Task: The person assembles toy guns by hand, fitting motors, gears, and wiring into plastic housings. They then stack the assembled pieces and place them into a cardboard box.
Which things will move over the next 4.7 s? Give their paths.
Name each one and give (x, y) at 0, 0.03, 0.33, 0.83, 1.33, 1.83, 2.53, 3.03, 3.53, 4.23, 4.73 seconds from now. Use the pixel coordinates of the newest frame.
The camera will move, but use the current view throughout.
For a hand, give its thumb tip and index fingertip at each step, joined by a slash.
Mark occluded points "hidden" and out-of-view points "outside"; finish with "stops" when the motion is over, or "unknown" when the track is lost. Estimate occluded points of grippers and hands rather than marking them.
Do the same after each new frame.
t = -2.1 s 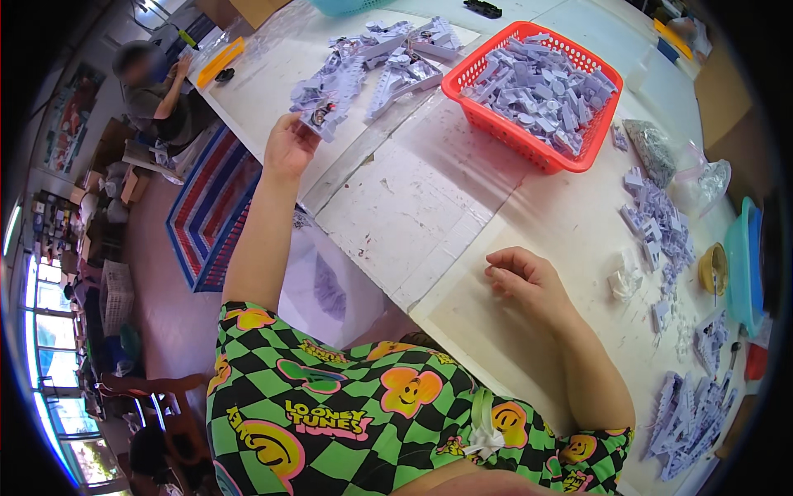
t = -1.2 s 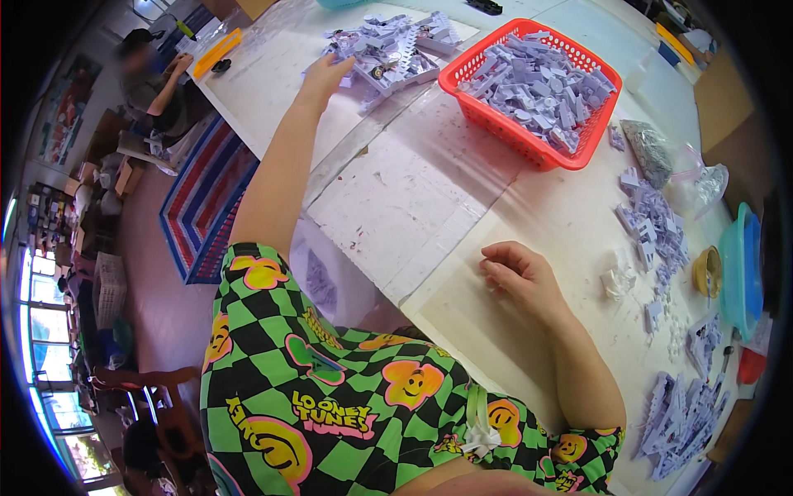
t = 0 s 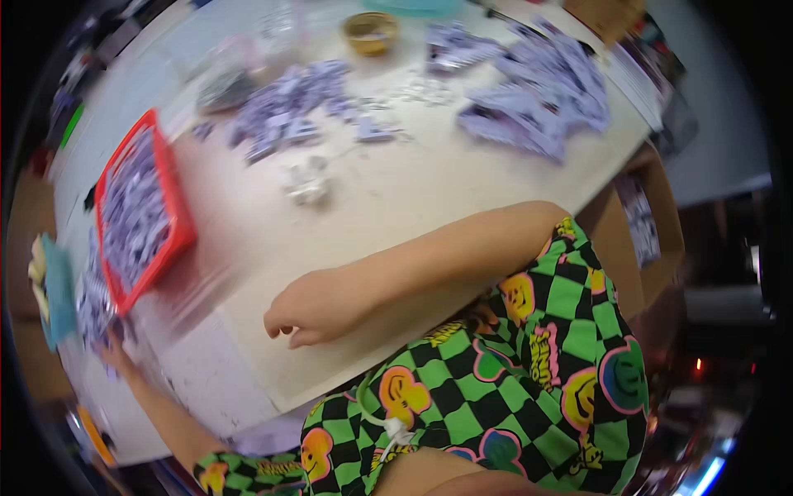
lavender toy gun housing: hidden hidden (558, 71) (558, 71) (558, 71) (558, 71) (548, 53) (479, 40) (200, 221) (134, 348) (128, 406)
lavender toy gun housing: hidden hidden hidden (597, 64) (597, 64) (597, 64) (597, 64) (580, 73) (582, 71) (554, 53) (433, 120)
left hand: (114, 310)/(105, 315) (108, 321)/(97, 332) (66, 313)/(51, 314) (432, 92)/(454, 64) (519, 55)/(518, 41) (552, 50)/(548, 41) (531, 13)/(545, 28) (431, 17)/(442, 18) (140, 303)/(143, 272) (140, 421)/(138, 397) (142, 438)/(134, 427)
right hand: (299, 322)/(286, 308) (312, 324)/(297, 309) (580, 101)/(573, 85) (625, 73)/(628, 70) (597, 92)/(606, 103) (588, 83)/(597, 81) (598, 108)/(606, 74) (592, 94)/(607, 95) (614, 88)/(614, 82) (610, 76)/(600, 66) (515, 111)/(494, 94)

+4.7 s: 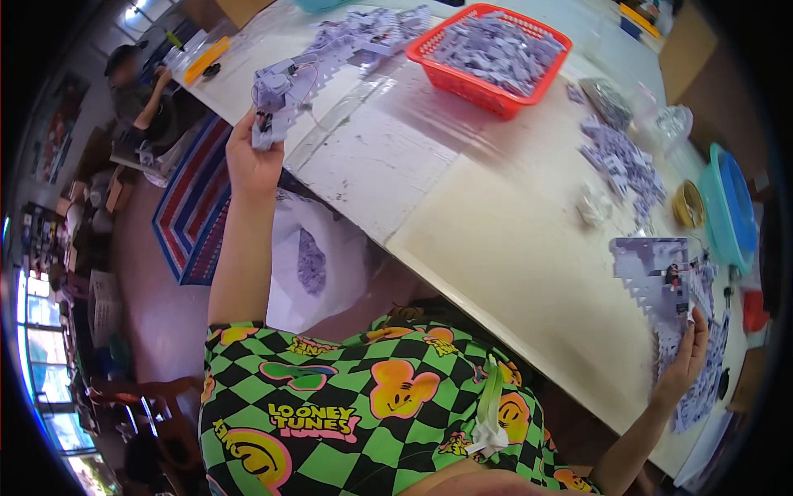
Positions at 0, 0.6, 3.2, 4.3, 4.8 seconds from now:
lavender toy gun housing: (287, 89) (254, 94) hidden hidden hidden
lavender toy gun housing: (657, 279) (551, 221) hidden hidden hidden
lavender toy gun housing: (683, 348) (683, 348) (683, 348) (659, 340) (590, 320)
left hand: (252, 113)/(261, 100) (245, 106)/(236, 104) (479, 42)/(488, 18) (677, 297)/(673, 315) (634, 255)/(624, 279)
right hand: (693, 330)/(695, 309) (611, 244)/(603, 224) (693, 400)/(684, 398) (687, 381)/(672, 383) (626, 406)/(627, 389)

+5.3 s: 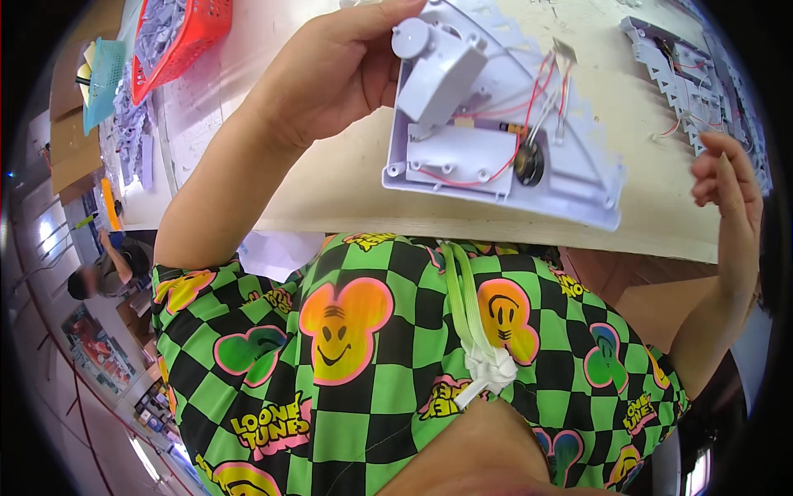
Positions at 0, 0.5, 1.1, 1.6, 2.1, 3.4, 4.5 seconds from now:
lavender toy gun housing: (489, 124) (491, 86) (529, 70) (538, 65) (556, 71) (517, 13) (167, 136)
left hand: outside/(426, 18) outside/(416, 3) outside outside/(421, 4) (408, 6)/(482, 39) outside (148, 188)/(158, 166)
right hand: (706, 138)/(686, 114) (642, 109)/(605, 106) (660, 71)/(640, 92) (664, 49)/(645, 68) (654, 26)/(626, 28) (602, 42)/outside (581, 27)/(564, 12)

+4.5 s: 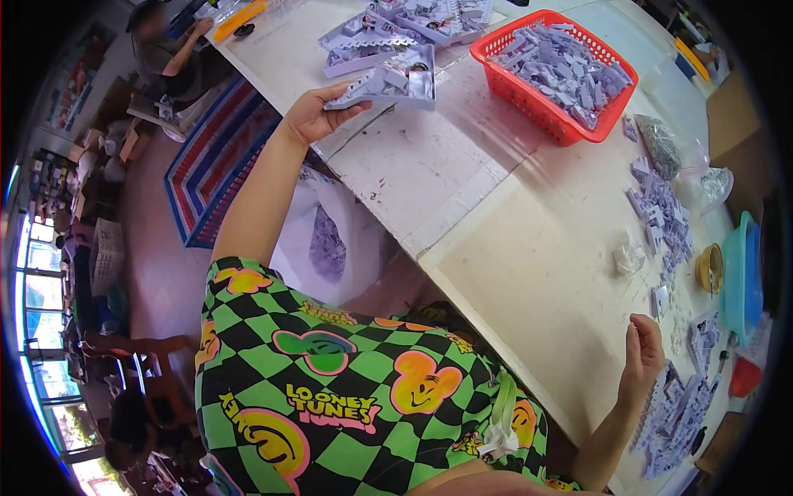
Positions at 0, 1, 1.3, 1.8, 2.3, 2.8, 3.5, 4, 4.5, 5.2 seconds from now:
lavender toy gun housing: (394, 84) (399, 69) (389, 58) (385, 42) (389, 46) hidden hidden hidden hidden hidden
lavender toy gun housing: hidden hidden hidden hidden hidden (699, 423) (699, 423) (691, 414) (715, 389) (565, 14)
lavender toy gun housing: hidden hidden hidden hidden hidden (666, 466) (666, 466) (662, 465) (650, 465) (635, 472)
left hand: (341, 82)/(362, 85) (413, 102)/(410, 65) (401, 81)/(402, 54) (376, 43)/(359, 22) (352, 21)/(329, 29) outside (706, 365)/(706, 347) (702, 370)/(694, 372) (720, 296)/(712, 306) outside
right hand: (633, 331)/(634, 320) (621, 336)/(621, 329) (618, 348)/(617, 342) (615, 357)/(615, 352) (630, 379)/(630, 374) (684, 462)/(684, 459) (650, 482)/(638, 491) (639, 480)/(632, 479) (629, 480)/(624, 481) (626, 486)/(618, 487)

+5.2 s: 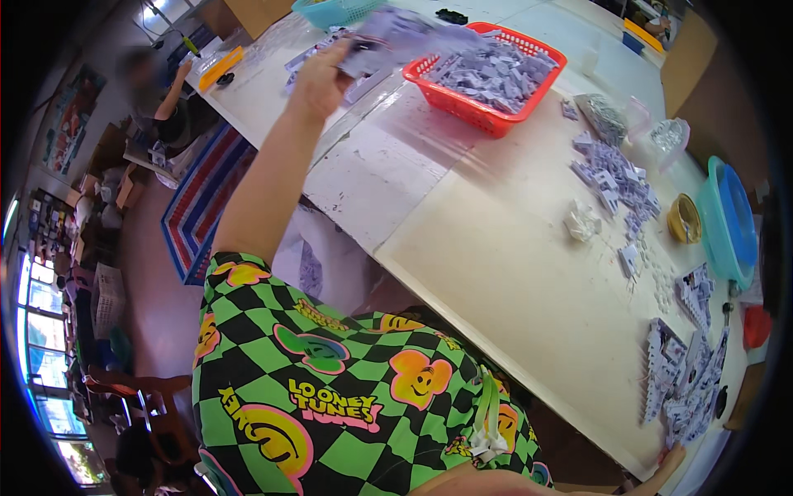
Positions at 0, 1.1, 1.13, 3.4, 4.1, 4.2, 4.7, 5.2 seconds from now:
lavender toy gun housing: (683, 418) (725, 380) (722, 392) hidden hidden hidden hidden hidden
lavender toy gun housing: hidden hidden hidden (691, 456) (693, 460) (694, 453) (700, 416) (679, 406)
left hand: (348, 42)/(367, 39) (366, 49)/(359, 32) (386, 57)/(385, 37) outside (697, 354)/(708, 351) (703, 354)/(711, 347) (706, 349)/(695, 362) (674, 336)/(663, 344)
right hand: (683, 429)/(675, 434) (714, 433)/(709, 435) (722, 411)/(715, 415) (664, 478)/(663, 482) (662, 487)/(662, 486) (662, 483)/(662, 482) (661, 456)/(663, 453) (653, 444)/(657, 436)

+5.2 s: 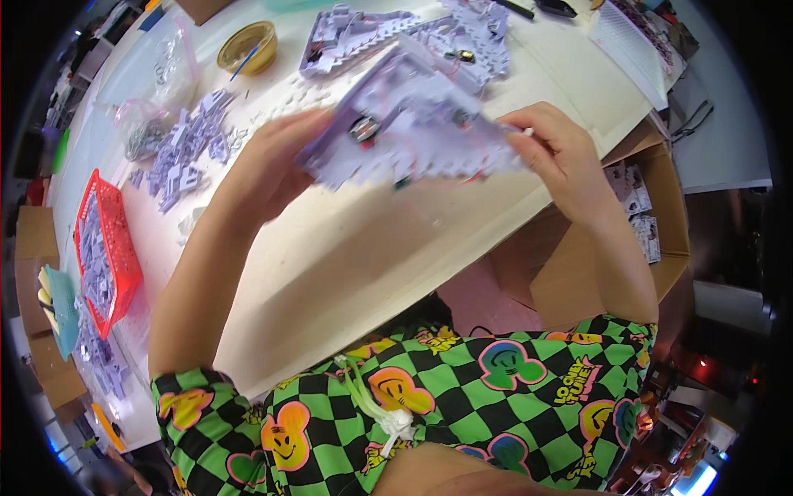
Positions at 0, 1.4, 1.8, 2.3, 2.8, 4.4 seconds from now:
lavender toy gun housing: (409, 126) (110, 367) (78, 340) (90, 276) hidden hidden
lavender toy gun housing: (477, 19) (535, 15) (542, 3) (433, 6) (166, 187) (80, 333)
left hand: (322, 114)/(352, 120) (124, 410)/(120, 396) (82, 369)/(81, 360) (95, 280)/(92, 290) (63, 297)/(61, 295) (76, 354)/(75, 344)
right hand: (523, 131)/(515, 120) (557, 32)/(550, 35) (573, 23)/(569, 24) (493, 29)/(483, 21) (176, 191)/(187, 175) (528, 94)/(523, 84)

